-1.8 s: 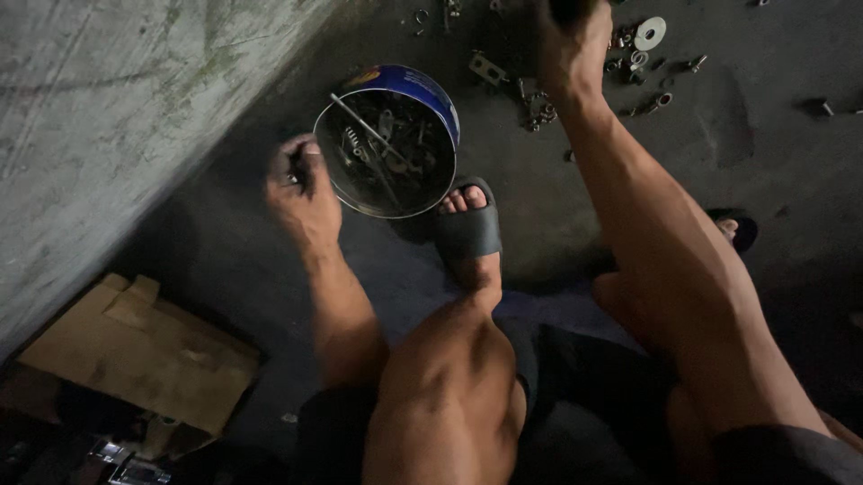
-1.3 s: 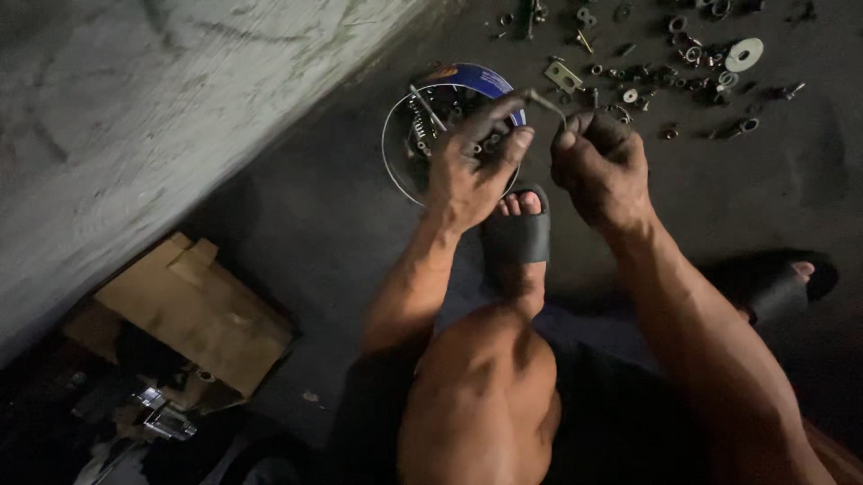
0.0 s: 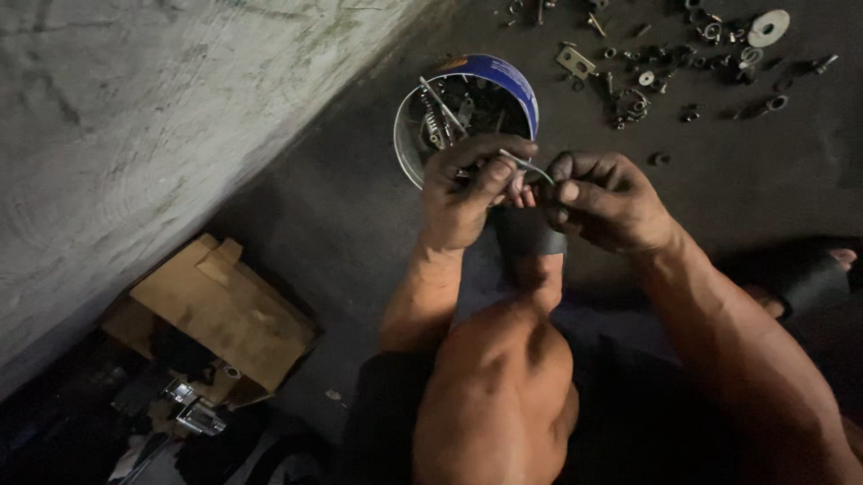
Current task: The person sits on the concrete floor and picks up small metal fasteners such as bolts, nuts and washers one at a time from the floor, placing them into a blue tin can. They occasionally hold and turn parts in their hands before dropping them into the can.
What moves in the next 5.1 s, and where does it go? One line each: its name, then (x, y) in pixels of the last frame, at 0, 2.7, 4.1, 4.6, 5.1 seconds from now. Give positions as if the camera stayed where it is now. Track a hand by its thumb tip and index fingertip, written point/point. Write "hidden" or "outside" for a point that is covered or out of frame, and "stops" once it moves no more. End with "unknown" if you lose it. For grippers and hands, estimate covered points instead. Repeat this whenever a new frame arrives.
handful of silver bolts: hidden (438, 145) (415, 144) (369, 149) (415, 145)
bent metal rod: (533, 168) hidden outside stops
left hand: (507, 165)/(528, 148) (475, 120)/(481, 125) (446, 113)/(457, 119) (390, 115)/(404, 122) (446, 123)/(448, 125)
right hand: (568, 185)/(553, 191) outside (559, 162)/(560, 126) unknown

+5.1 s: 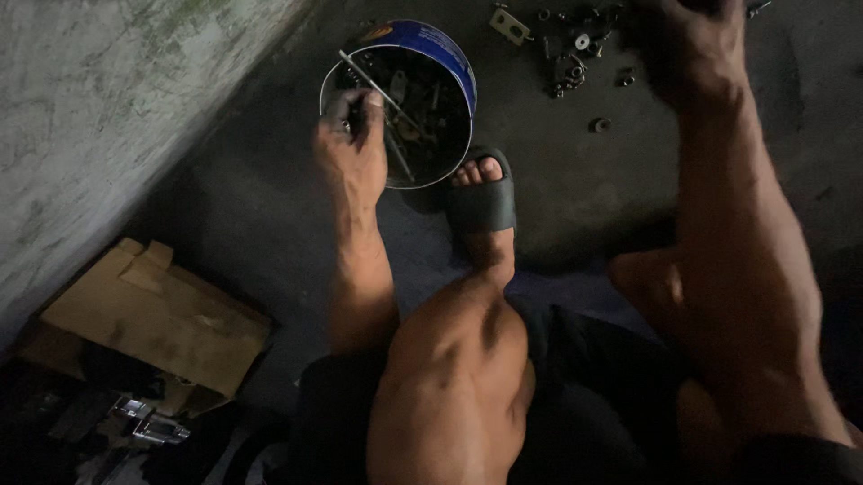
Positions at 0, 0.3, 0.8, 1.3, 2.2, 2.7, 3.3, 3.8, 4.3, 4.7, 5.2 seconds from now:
handful of silver bolts: (345, 125) (356, 119) (348, 127) (342, 129) (495, 113) (521, 105) (512, 96) (453, 106) (397, 114) (356, 121) (376, 105)
thin dark pin: hidden hidden hidden hidden (612, 73) (562, 107) (547, 121) (552, 115) hidden hidden hidden
left hand: (376, 100)/(379, 102) (388, 89)/(389, 89) (376, 96)/(379, 99) (371, 96)/(379, 103) (535, 103)/(535, 95) (562, 105)/(564, 91) (558, 103)/(556, 91) (508, 81)/(527, 90) (442, 78)/(453, 90) (393, 92)/(388, 87) (407, 89)/(403, 82)
right hand: (667, 11)/outside (617, 71)/(591, 79) (516, 111)/(508, 120) (539, 126)/(544, 106) (618, 90)/(617, 86) (564, 123)/(563, 113) (560, 125)/(551, 125) (575, 126)/(551, 137) (476, 171)/(473, 152) (453, 174)/(455, 155) (556, 113)/(582, 99)

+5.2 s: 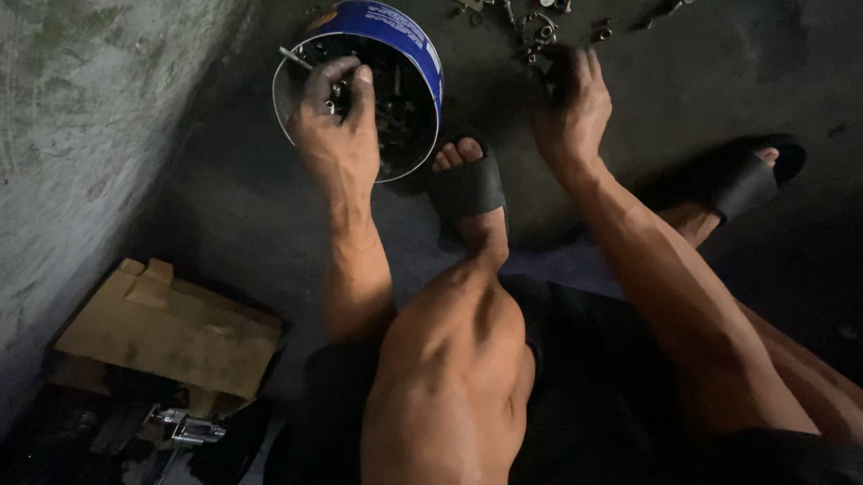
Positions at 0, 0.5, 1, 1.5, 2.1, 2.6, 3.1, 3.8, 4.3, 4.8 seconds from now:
handful of silver bolts: (333, 97) (333, 100) (338, 102) (440, 132) (439, 132) (418, 123) (358, 105) (340, 111) stops
small socket bolt: hidden hidden hidden (494, 118) (480, 127) hidden hidden hidden hidden hidden
left hand: (363, 74)/(358, 67) (366, 75)/(361, 73) (369, 69)/(368, 67) (488, 136)/(493, 103) (482, 142)/(477, 117) (462, 122)/(459, 108) (404, 82)/(406, 85) (383, 85)/(384, 88) (380, 81)/(382, 86) (382, 89)/(383, 92)
right hand: (535, 77)/(562, 57) (535, 63)/(554, 51) (520, 48)/(537, 39) (496, 119)/(510, 122) (491, 129)/(502, 121) (646, 33)/(646, 40) outside outside outside outside

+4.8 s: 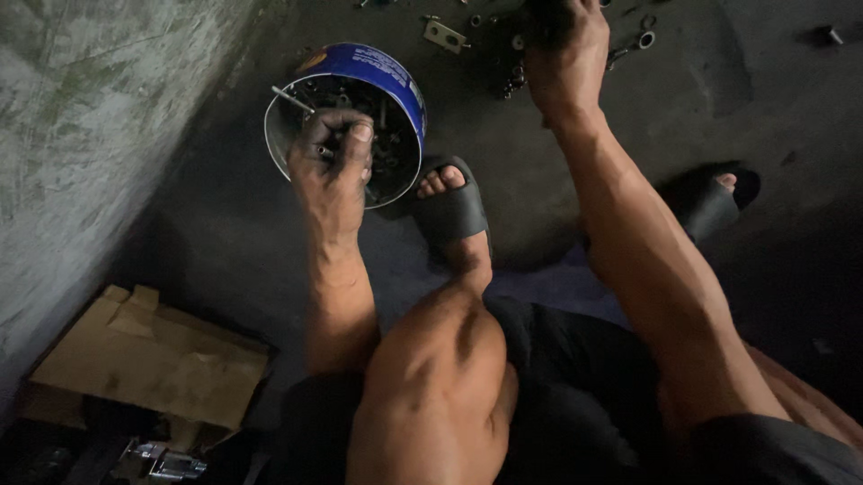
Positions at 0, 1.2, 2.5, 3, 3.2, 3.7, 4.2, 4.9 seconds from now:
handful of silver bolts: (328, 151) (330, 149) hidden hidden hidden hidden (339, 21) (329, 83)
right hand: (531, 6)/outside (583, 66)/(583, 67) (659, 36)/(657, 21) (626, 63)/(620, 48) (618, 57)/(618, 64) (600, 69)/(608, 70) (591, 66)/(603, 67) (463, 39)/outside

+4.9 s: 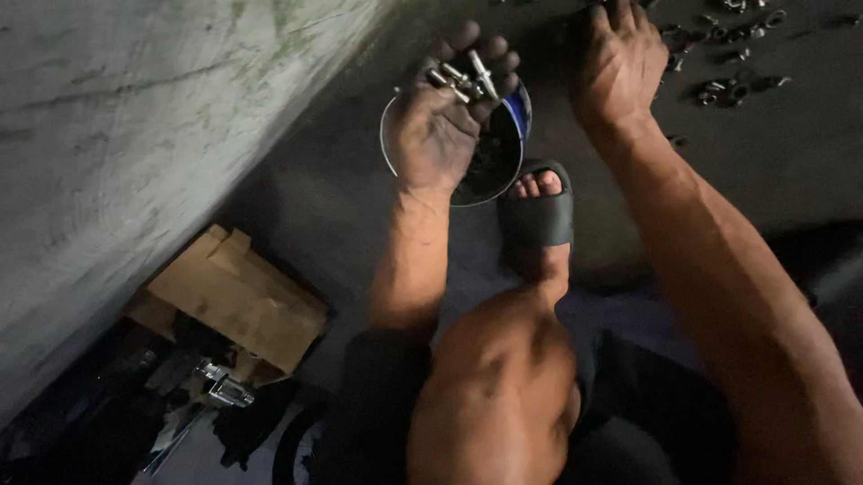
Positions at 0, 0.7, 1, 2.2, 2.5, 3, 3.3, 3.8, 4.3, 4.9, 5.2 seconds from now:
handful of silver bolts: (464, 79) (481, 93) (480, 117) (521, 151) (526, 156) (519, 186) (515, 202) (506, 212) (498, 219) (522, 192) (543, 188)
left hand: (450, 89)/(471, 34) (470, 81)/(482, 45) (501, 113)/(478, 47) (540, 148)/(507, 66) (548, 157)/(519, 63) (539, 207)/(536, 121) (527, 216)/(532, 145) (523, 199)/(543, 182) (497, 194)/(513, 192) (547, 203)/(537, 188) (559, 199)/(557, 194)
right hand: (593, 48)/(602, 4) (604, 90)/(613, 81) (598, 95)/(614, 98) (569, 174)/(580, 163) (562, 163)/(572, 146) (556, 216)/(545, 179) (545, 221)/(538, 195) (547, 218)/(548, 193) (543, 223)/(551, 200) (568, 202)/(574, 178) (772, 115)/(805, 100)

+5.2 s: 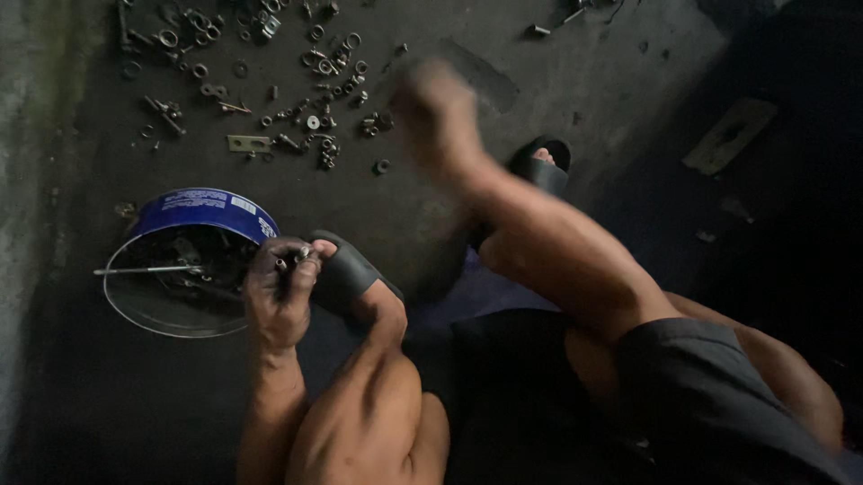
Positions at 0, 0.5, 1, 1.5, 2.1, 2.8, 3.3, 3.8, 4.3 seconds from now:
handful of silver bolts: (290, 260) (287, 259) (305, 250) (293, 262) (313, 275) (317, 282) (323, 283) (321, 282) (267, 278)
thin hex key: hidden hidden hidden hidden (357, 240) (361, 242) (363, 249) (371, 255) hidden
left hand: (308, 260)/(307, 256) (307, 259)/(309, 252) (325, 245)/(322, 230) (320, 249)/(315, 232) (343, 263)/(330, 243) (342, 267)/(336, 254) (349, 268)/(341, 257) (344, 275)/(344, 265) (247, 259)/(267, 264)

